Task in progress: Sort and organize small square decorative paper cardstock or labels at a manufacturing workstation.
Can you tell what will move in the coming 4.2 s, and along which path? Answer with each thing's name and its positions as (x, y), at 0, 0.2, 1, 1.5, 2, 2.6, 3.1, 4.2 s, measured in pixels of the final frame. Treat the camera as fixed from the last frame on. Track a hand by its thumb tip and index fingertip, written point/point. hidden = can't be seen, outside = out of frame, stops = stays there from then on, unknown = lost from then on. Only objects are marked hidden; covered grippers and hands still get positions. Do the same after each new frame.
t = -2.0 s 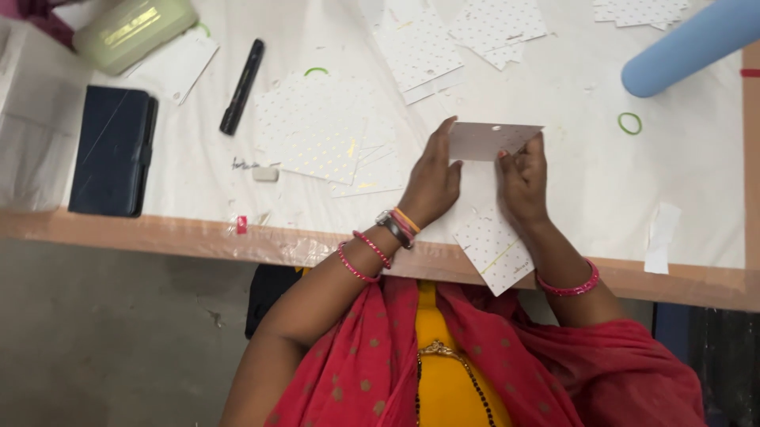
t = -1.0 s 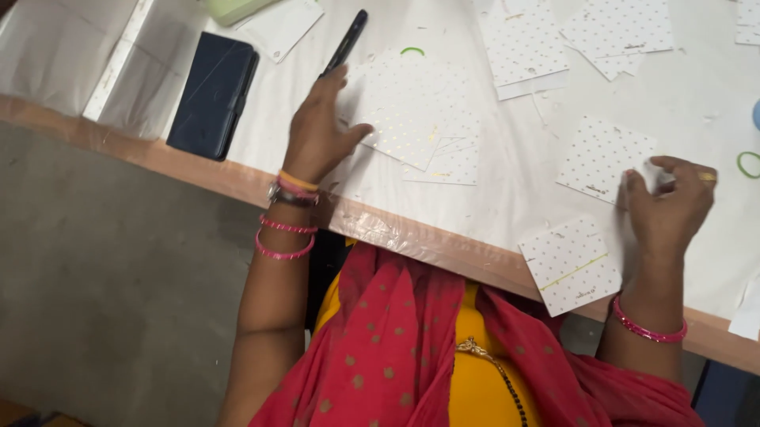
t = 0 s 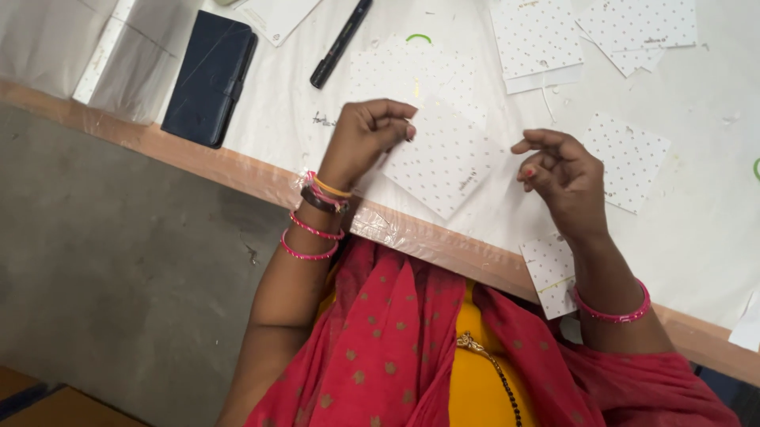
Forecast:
white dotted card: (442, 158) (479, 166) (506, 156) (535, 136) (548, 151) (642, 156) (654, 170) (654, 170)
white dotted card: hidden (393, 93) (393, 93) (393, 93) (393, 93) (393, 93) (393, 93) (501, 165)
left hand: (406, 127)/(413, 112) (434, 145)/(442, 127) (442, 155)/(445, 147) (464, 141)/(470, 135) (478, 153)/(479, 140) (557, 145)/(556, 124) (423, 100)/(417, 50) (464, 132)/(471, 118)
right hand: (521, 169)/(525, 139) (513, 178)/(517, 164) (532, 171)/(541, 184) (563, 147)/(550, 182) (554, 144)/(554, 152) (733, 128)/(723, 125) (681, 123)/(674, 128) (537, 169)/(531, 155)

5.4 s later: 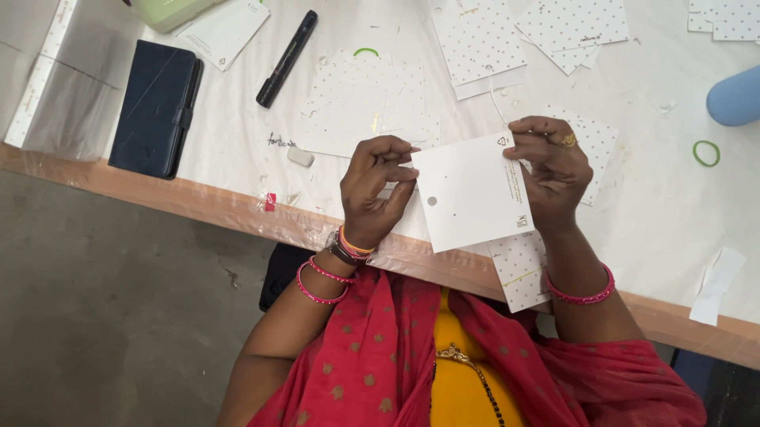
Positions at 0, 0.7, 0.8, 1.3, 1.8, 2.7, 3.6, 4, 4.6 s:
white dotted card: (473, 191) (500, 113) (490, 114) (467, 134) (482, 174) (489, 174) (403, 232) stops
white dotted card: (347, 114) (347, 114) (347, 114) (347, 114) (347, 114) (347, 114) (347, 114) (348, 115) (450, 156)
left hand: (414, 175)/(415, 172) (413, 151)/(414, 134) (426, 157)/(427, 138) (427, 160)/(429, 159) (425, 182)/(428, 179) (427, 179)/(426, 186) (359, 170)/(335, 124) (374, 157)/(308, 74) (415, 190)/(407, 186)
right hand: (502, 160)/(510, 153) (502, 158)/(501, 177) (501, 160)/(503, 179) (511, 151)/(508, 146) (523, 145)/(520, 134) (526, 141)/(521, 128) (517, 139)/(520, 137) (483, 164)/(486, 154) (493, 181)/(492, 145)

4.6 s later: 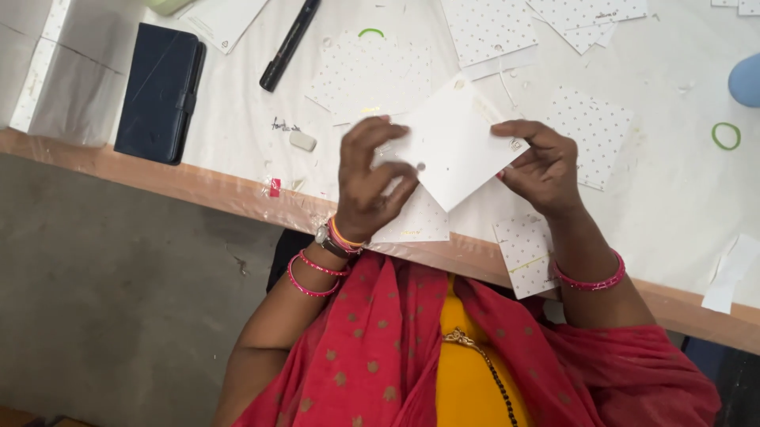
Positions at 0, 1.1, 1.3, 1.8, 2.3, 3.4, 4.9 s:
white dotted card: (456, 141) (454, 152) (453, 152) (451, 155) (445, 153) (422, 167) (423, 170)
small white eraser: (302, 141) (302, 141) (302, 141) (302, 141) (302, 141) (365, 162) (424, 179)
left hand: (419, 176)/(411, 172) (397, 164)/(397, 154) (393, 164)/(397, 156) (395, 171)/(396, 167) (358, 165)/(365, 162) (356, 163)/(367, 148) (417, 187)/(427, 175)
right hand: (500, 168)/(500, 129) (501, 162)/(502, 136) (492, 163)/(493, 135) (484, 171)/(486, 137) (478, 169)/(478, 139) (446, 195)/(451, 152) (434, 220)/(444, 152)

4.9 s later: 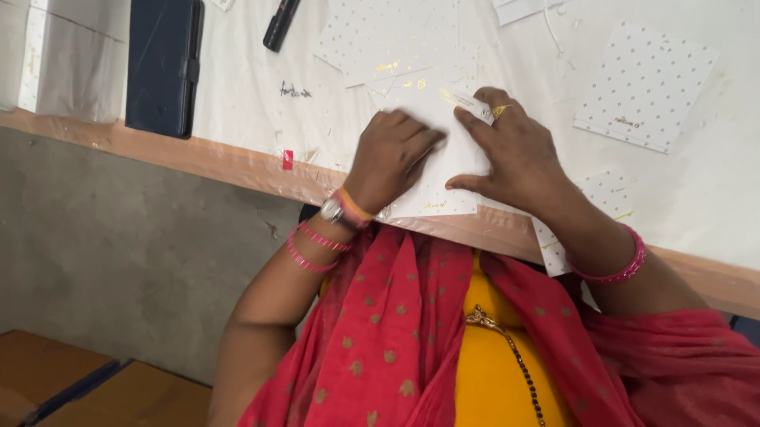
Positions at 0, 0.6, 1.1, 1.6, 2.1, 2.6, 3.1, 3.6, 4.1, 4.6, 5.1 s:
small white eraser: (438, 144) (422, 165) (385, 138) (391, 127) (105, 403) (548, 360) (580, 400) (580, 375) (567, 365) (374, 137) (420, 155)
left hand: (430, 154)/(440, 140) (418, 167)/(429, 151) (394, 144)/(400, 134) (385, 114)/(399, 96) (255, 312)/(206, 185) (556, 371)/(585, 310) (591, 408)/(613, 369) (581, 401)/(622, 372) (580, 387)/(596, 364) (390, 144)/(383, 118) (418, 161)/(421, 143)
right hand: (451, 188)/(461, 110) (454, 190)/(462, 113) (452, 191)/(460, 114) (451, 194)/(458, 114) (446, 194)/(442, 178) (411, 218)/(404, 215) (430, 221)/(420, 216) (441, 223)/(428, 217) (369, 235)/(354, 221) (427, 256)/(408, 230) (427, 217)/(439, 170)

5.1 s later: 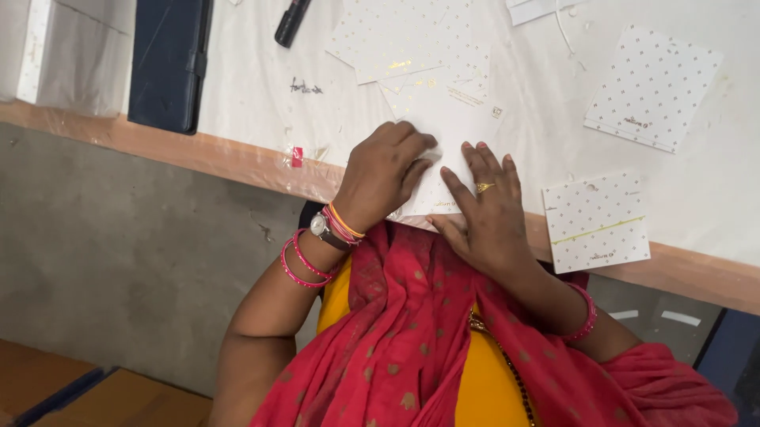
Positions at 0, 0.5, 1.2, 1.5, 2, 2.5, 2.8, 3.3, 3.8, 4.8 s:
white dotted card: (449, 133) (471, 129) (471, 131) (468, 136) (453, 135) (463, 140) (451, 134) (450, 122) (472, 119) (595, 120)
small white eraser: (431, 153) hidden hidden hidden hidden hidden hidden (318, 103) stops
left hand: (427, 161)/(430, 143) (451, 149)/(468, 132) (443, 155)/(458, 137) (441, 154)/(456, 134) (431, 165)/(444, 148) (444, 137)/(455, 120) (337, 101)/(340, 83) (445, 179)/(416, 113) (409, 157)/(385, 104) (381, 146)/(391, 134)
right hand: (433, 218)/(445, 171) (426, 220)/(442, 170) (423, 218)/(443, 169) (424, 220)/(444, 171) (426, 217)/(444, 169) (425, 219)/(443, 170) (456, 204)/(473, 152) (477, 170)/(503, 76) (517, 130)/(524, 117) (609, 150)/(624, 126)

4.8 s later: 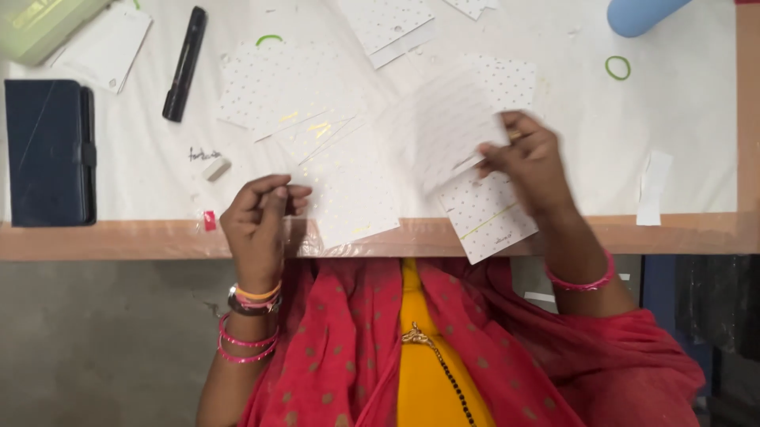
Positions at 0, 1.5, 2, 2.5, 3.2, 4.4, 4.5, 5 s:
white dotted card: (460, 128) (487, 92) stops
white dotted card: hidden (275, 78) (267, 88) (314, 137) (351, 151) (274, 101) (279, 101) (282, 95)
left hand: (284, 192)/(291, 179) (282, 137)/(217, 43) (276, 137)/(211, 49) (250, 144)/(242, 121) (289, 186)/(279, 155) (255, 128)/(242, 115) (249, 124)/(244, 115) (341, 251)/(306, 158)
right hand: (478, 149)/(484, 127) (366, 260)/(363, 210) (369, 259)/(367, 214) (378, 197)/(382, 154) (394, 169)/(386, 158) (367, 228)/(376, 156) (371, 232)/(378, 159) (383, 235)/(390, 164)

